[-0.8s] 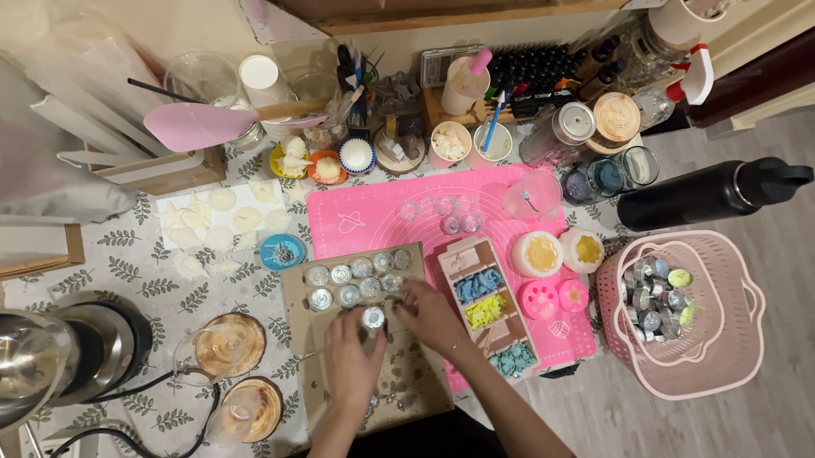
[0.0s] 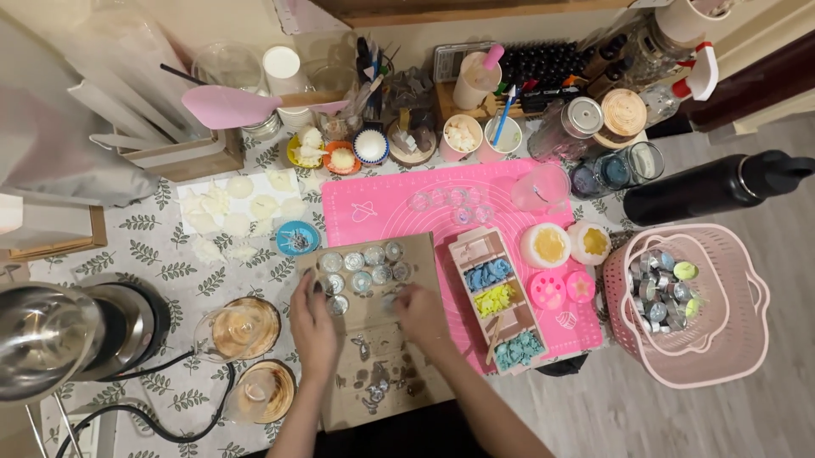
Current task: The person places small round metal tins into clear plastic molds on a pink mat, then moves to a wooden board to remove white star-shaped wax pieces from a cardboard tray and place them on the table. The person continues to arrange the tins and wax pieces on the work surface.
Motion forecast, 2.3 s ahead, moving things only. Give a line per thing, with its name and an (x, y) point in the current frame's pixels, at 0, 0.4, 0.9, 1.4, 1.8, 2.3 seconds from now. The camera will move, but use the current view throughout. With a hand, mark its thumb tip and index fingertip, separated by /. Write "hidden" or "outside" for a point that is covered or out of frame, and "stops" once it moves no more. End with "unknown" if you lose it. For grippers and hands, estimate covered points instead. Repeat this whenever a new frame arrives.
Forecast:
small round metal tin: (393, 303) (356, 301) stops
clear plastic tealight cup: (419, 201) (419, 201) (419, 201) (419, 201) (410, 256) (376, 296)
left hand: (317, 291)/(308, 276) (306, 274)/(312, 259) (314, 278)/(317, 259) (316, 293)/(313, 269) (303, 292)/(303, 272) (316, 292)/(313, 266)
right hand: (399, 297)/(402, 297) (382, 299)/(384, 297) (404, 257)/(405, 238) (430, 195)/(441, 196) (408, 253)/(423, 259) (386, 290)/(392, 293)

